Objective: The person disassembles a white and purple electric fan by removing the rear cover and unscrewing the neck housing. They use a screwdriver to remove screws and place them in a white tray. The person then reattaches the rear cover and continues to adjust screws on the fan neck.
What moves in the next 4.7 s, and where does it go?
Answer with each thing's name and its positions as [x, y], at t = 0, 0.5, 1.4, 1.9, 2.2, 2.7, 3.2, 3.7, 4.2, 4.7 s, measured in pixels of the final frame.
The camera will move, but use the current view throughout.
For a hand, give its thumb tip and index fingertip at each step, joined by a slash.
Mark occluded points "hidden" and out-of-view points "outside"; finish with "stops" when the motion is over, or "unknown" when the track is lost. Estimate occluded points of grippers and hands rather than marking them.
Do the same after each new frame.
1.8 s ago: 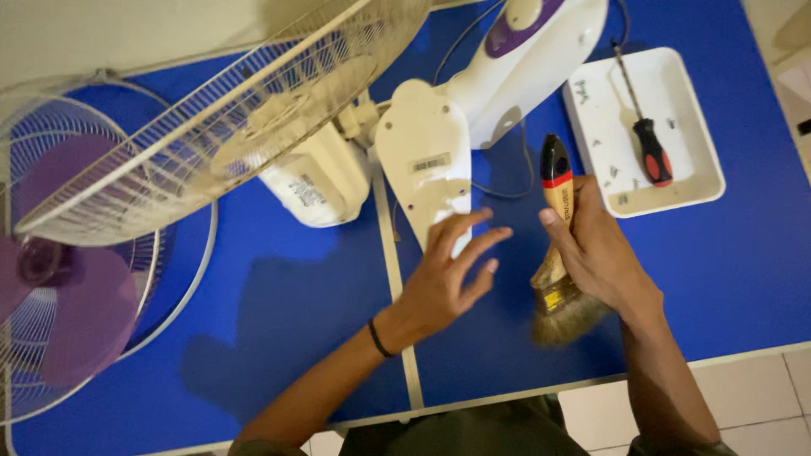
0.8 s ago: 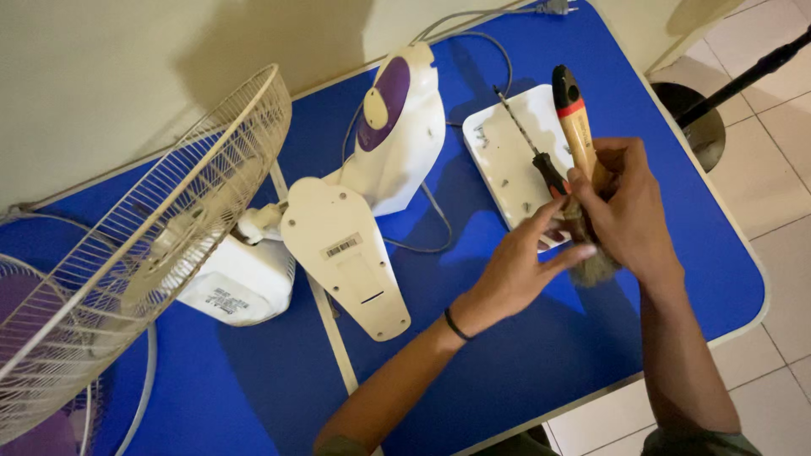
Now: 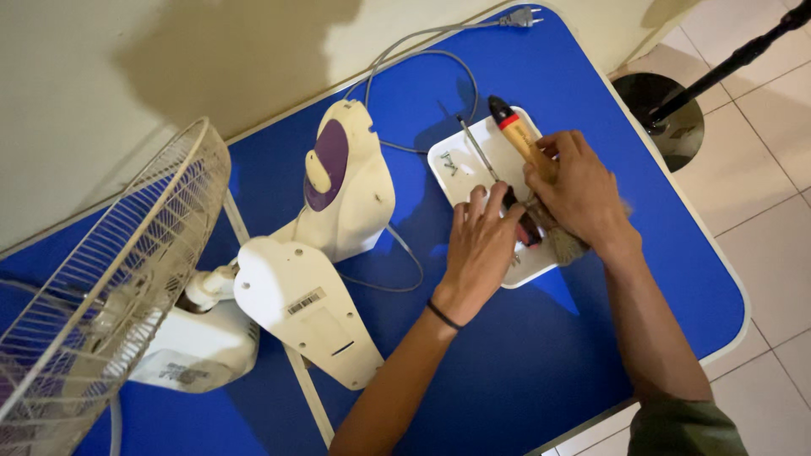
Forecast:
wide paintbrush with wooden handle: [547, 180] [551, 185] [521, 187] stops
white fan cover plate with barcode: [309, 310] [309, 310] [309, 310] [305, 303] [305, 307] [332, 306] [405, 297] [429, 267] [431, 289] [394, 317]
white and purple electric fan: [218, 284] [218, 284] [218, 284] [218, 284] [218, 284] [218, 284] [218, 284] [218, 284] [212, 308] [176, 330]
red and black screwdriver: [504, 190] [473, 197] stops
left hand: [511, 229]/[518, 210] [507, 239]/[514, 212] [435, 296]/[435, 272] [324, 333]/[320, 323] [317, 346]/[292, 328] [355, 362]/[298, 327] [416, 373]/[392, 312] [389, 232]/[291, 193] [369, 267]/[303, 234] [342, 314]/[270, 290]
right hand: [529, 169]/[546, 146] [523, 165]/[538, 140] [423, 247]/[426, 242] [358, 306]/[355, 285] [351, 316]/[343, 292] [354, 317]/[361, 266] [393, 337]/[443, 237] [417, 304]/[466, 220] [419, 331]/[466, 240] [397, 365]/[425, 264]

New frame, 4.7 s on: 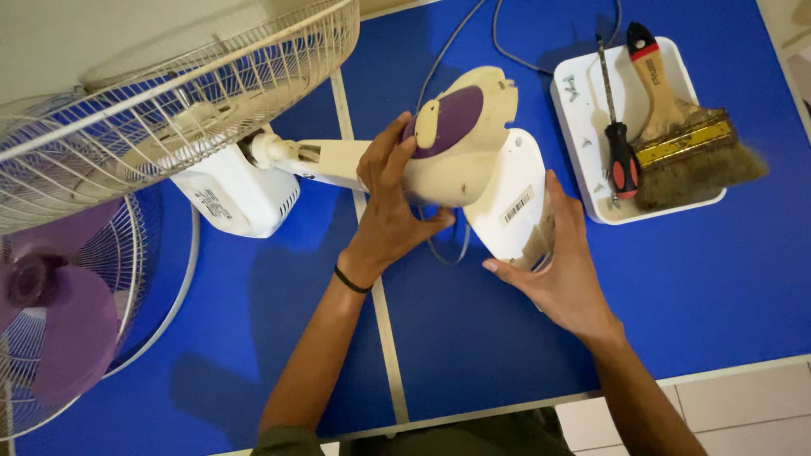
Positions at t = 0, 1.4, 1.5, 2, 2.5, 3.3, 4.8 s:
white fan cover plate with barcode: [518, 209] [627, 192] [631, 189] [604, 190] stops
white and purple electric fan: [307, 157] [313, 160] [313, 160] [313, 160] [302, 165] [292, 176] [274, 159]
thin fan pull cord: [406, 195] [406, 195] [406, 195] hidden hidden hidden [499, 86]
left hand: [448, 202]/[412, 140] [554, 238]/[581, 198] [550, 240]/[578, 203] [460, 204]/[402, 163] [439, 230]/[401, 154] [425, 256]/[385, 187] [438, 117]/[450, 101]
right hand: [489, 266]/[553, 174] [570, 221]/[647, 167] [573, 214]/[645, 160] [474, 209]/[523, 108] [448, 224]/[514, 108] [458, 225]/[459, 186] [468, 119]/[477, 93]

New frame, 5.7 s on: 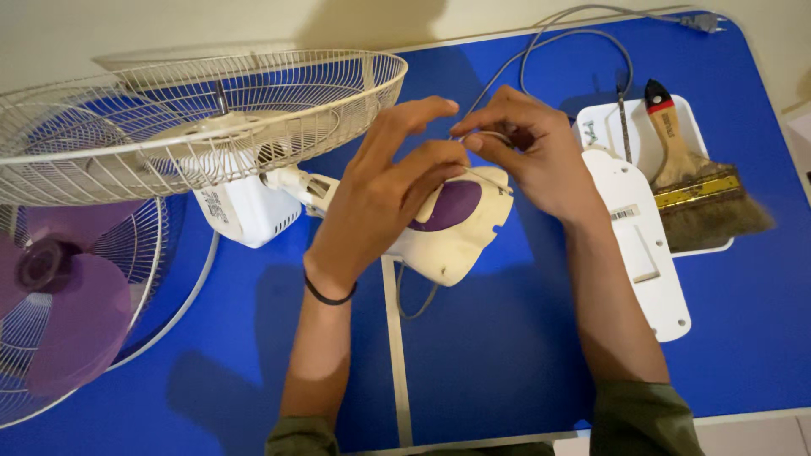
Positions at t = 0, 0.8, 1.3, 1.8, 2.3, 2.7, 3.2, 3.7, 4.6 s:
thin fan pull cord: [475, 137] [412, 195] [411, 201] [394, 208] stops
left hand: [459, 175]/[455, 158] [373, 208]/[379, 211] [341, 257]/[350, 239] [335, 265]/[331, 227] [344, 280]/[325, 231] [427, 296]/[389, 192] [435, 279]/[415, 189] [445, 274]/[408, 179] [410, 271]/[369, 209]
right hand: [468, 144]/[462, 134] [481, 153]/[466, 137] [497, 149]/[485, 137] [486, 229]/[480, 199] [477, 253]/[465, 242] [461, 287]/[449, 261] [445, 273]/[440, 251] [438, 247]/[444, 227] [456, 210]/[437, 185]

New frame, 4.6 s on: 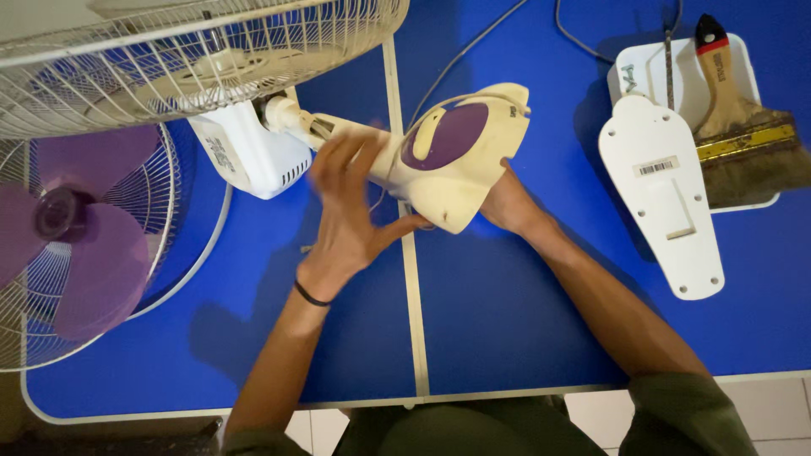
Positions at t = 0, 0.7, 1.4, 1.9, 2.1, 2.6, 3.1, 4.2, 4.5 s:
white fan cover plate with barcode: [663, 194] [663, 194] [663, 194] [663, 194] [663, 194] [663, 194] [673, 174] [589, 218] [590, 218]
left hand: [419, 223]/[375, 153] [381, 230]/[390, 216] [398, 220]/[391, 212] [392, 214]/[388, 209] [391, 218]/[388, 213] [495, 262]/[494, 249] [563, 223]/[574, 207] [586, 199]/[605, 187] [611, 196]/[629, 185]
right hand: [471, 160]/[451, 134] [451, 201]/[451, 152] [429, 248]/[431, 206] [414, 226]/[417, 202] [416, 227]/[418, 203] [580, 212]/[605, 168] [618, 192]/[688, 145] [673, 186]/[673, 170] [668, 173]/[661, 161]

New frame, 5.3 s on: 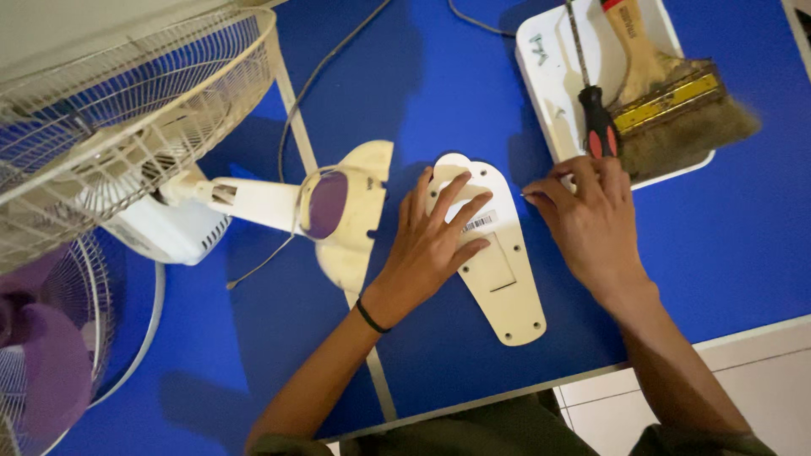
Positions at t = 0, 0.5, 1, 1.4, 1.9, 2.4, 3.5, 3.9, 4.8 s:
white fan cover plate with barcode: [485, 244] [473, 256] [481, 253] [465, 264] [405, 253] [412, 204] [403, 193] [411, 155] [430, 150]
white and purple electric fan: [223, 195] [223, 195] [223, 195] [223, 195] [223, 195] [223, 191] [221, 185] [216, 182] [206, 182]
small metal screw: [523, 195] [520, 216] [504, 229] [487, 243] [458, 266] stops
left hand: [487, 243]/[486, 197] [475, 247]/[460, 185] [479, 257]/[477, 204] [471, 305]/[494, 290] [409, 322]/[392, 334] [376, 308]/[304, 173] [371, 297]/[314, 166] [360, 266]/[298, 157] [358, 246]/[274, 152]
right hand: [532, 199]/[534, 190] [532, 223]/[532, 201] [475, 281]/[522, 198] [457, 323]/[510, 206] [397, 305]/[446, 171] [372, 281]/[409, 155] [363, 259]/[383, 146] [361, 241]/[370, 163] [376, 223]/[361, 187]

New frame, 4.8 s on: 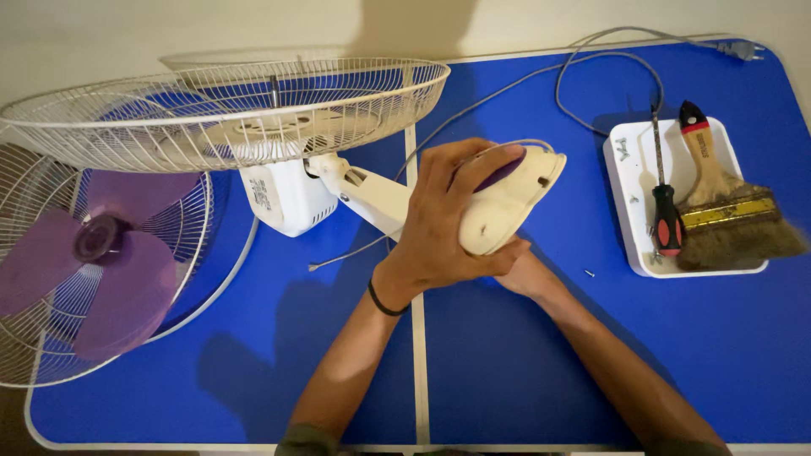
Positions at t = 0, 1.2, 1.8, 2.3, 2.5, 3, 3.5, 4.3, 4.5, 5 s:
white fan cover plate with barcode: [539, 203] [547, 195] [539, 195] [543, 198] [546, 198] [546, 196] [548, 202] [552, 198] stops
small metal screw: [589, 274] hidden hidden [589, 271] [587, 266] [579, 218] [549, 241] [547, 237] [554, 231] [553, 226]
left hand: [520, 245]/[509, 154] [513, 240]/[523, 173] [511, 224]/[514, 184] [525, 218]/[522, 187] [523, 228]/[519, 196] [516, 235]/[522, 215] [516, 242]/[526, 226] [519, 237]/[524, 242] [533, 242]/[533, 252] [530, 234]/[540, 242]
right hand: [470, 254]/[464, 221] [501, 204]/[496, 173] [537, 217]/[537, 189] [588, 281]/[589, 272] [582, 271]/[586, 261] [547, 233]/[559, 216] [528, 247]/[534, 234] [533, 240]/[538, 228] [532, 235]/[543, 220] [526, 232]/[542, 218]

